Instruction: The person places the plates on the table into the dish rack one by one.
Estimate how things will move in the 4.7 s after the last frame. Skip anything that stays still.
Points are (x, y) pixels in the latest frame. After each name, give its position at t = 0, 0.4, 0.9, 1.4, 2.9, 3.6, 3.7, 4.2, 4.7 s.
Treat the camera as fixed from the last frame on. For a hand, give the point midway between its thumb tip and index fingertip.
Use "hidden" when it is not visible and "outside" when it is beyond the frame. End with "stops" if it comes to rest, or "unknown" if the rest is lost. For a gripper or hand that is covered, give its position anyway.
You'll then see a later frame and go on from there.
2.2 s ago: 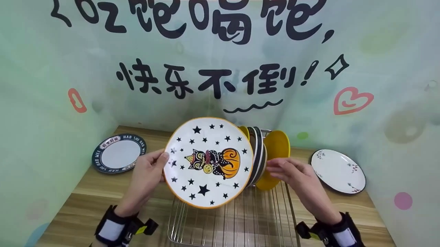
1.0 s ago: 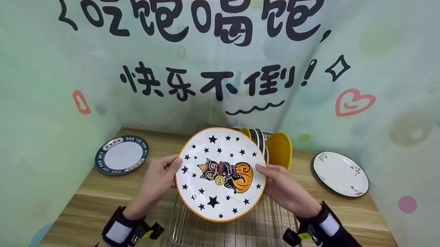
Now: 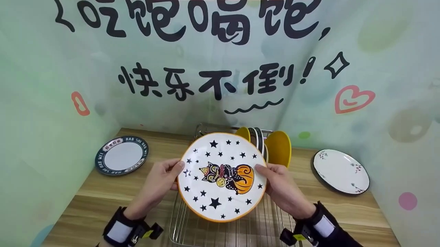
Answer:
orange-rimmed plate with cat, pumpkin and stars: (222, 177) (221, 177) (221, 177) (232, 171) (235, 136) (234, 137) (235, 137) (236, 136) (233, 142)
right hand: (251, 163) (249, 163) (249, 162) (257, 151) (251, 109) (241, 108) (241, 108) (241, 108) (239, 113)

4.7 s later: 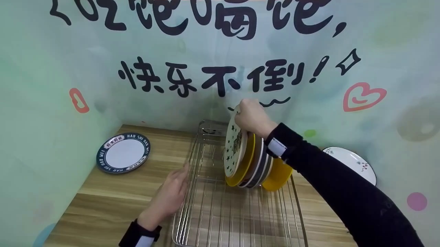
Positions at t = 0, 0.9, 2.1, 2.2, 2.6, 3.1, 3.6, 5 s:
orange-rimmed plate with cat, pumpkin and stars: (236, 141) (229, 153) stops
right hand: (242, 112) (235, 124) (241, 117) (242, 114) (267, 116) (306, 151) (338, 179) (357, 185)

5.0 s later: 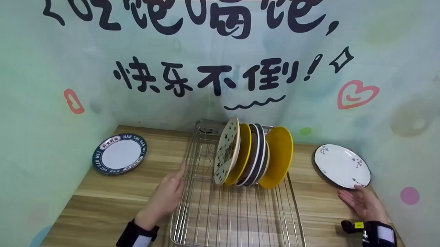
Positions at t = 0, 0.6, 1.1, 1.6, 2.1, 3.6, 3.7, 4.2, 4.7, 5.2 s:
white floral plate with thin black rim: (342, 167) (342, 166) (341, 167) (342, 166) (342, 167) (340, 170) (341, 172) (340, 174) (334, 173) (328, 164)
right hand: (352, 181) (345, 178) (344, 178) (345, 178) (345, 179) (346, 182) (345, 181) (347, 182) (344, 180) (343, 175)

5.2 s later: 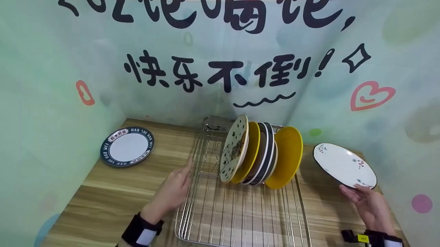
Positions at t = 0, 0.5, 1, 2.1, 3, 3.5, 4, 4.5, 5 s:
white floral plate with thin black rim: (345, 166) (348, 151) (349, 132) (270, 117) (236, 130) (228, 132) (228, 136) (231, 138) (229, 142)
right hand: (354, 179) (360, 166) (366, 148) (297, 120) (255, 118) (243, 113) (238, 115) stops

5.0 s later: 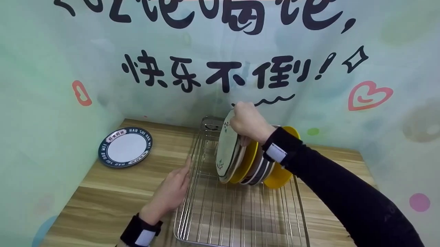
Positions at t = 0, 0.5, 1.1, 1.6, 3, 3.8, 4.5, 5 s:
white floral plate with thin black rim: (228, 143) (224, 149) (223, 152) (223, 152) stops
left hand: (188, 161) (188, 162) (189, 162) (189, 164) (189, 163) (189, 163) (179, 158) (113, 164)
right hand: (238, 118) (232, 122) (232, 127) (234, 128) (298, 137) (292, 181) (295, 180) (296, 180)

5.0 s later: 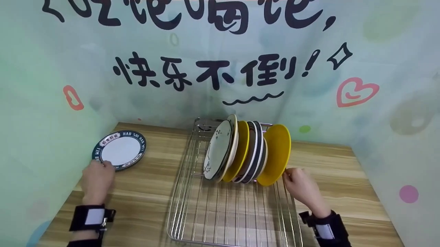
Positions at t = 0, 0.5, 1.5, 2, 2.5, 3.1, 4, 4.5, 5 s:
plate with lettered dark blue rim: (120, 150) (120, 150) (119, 149) (120, 150) (119, 150) (120, 149) (121, 150) (123, 147) (134, 143)
left hand: (107, 163) (105, 165) (105, 160) (106, 162) (107, 162) (109, 162) (107, 162) (109, 158) (119, 153)

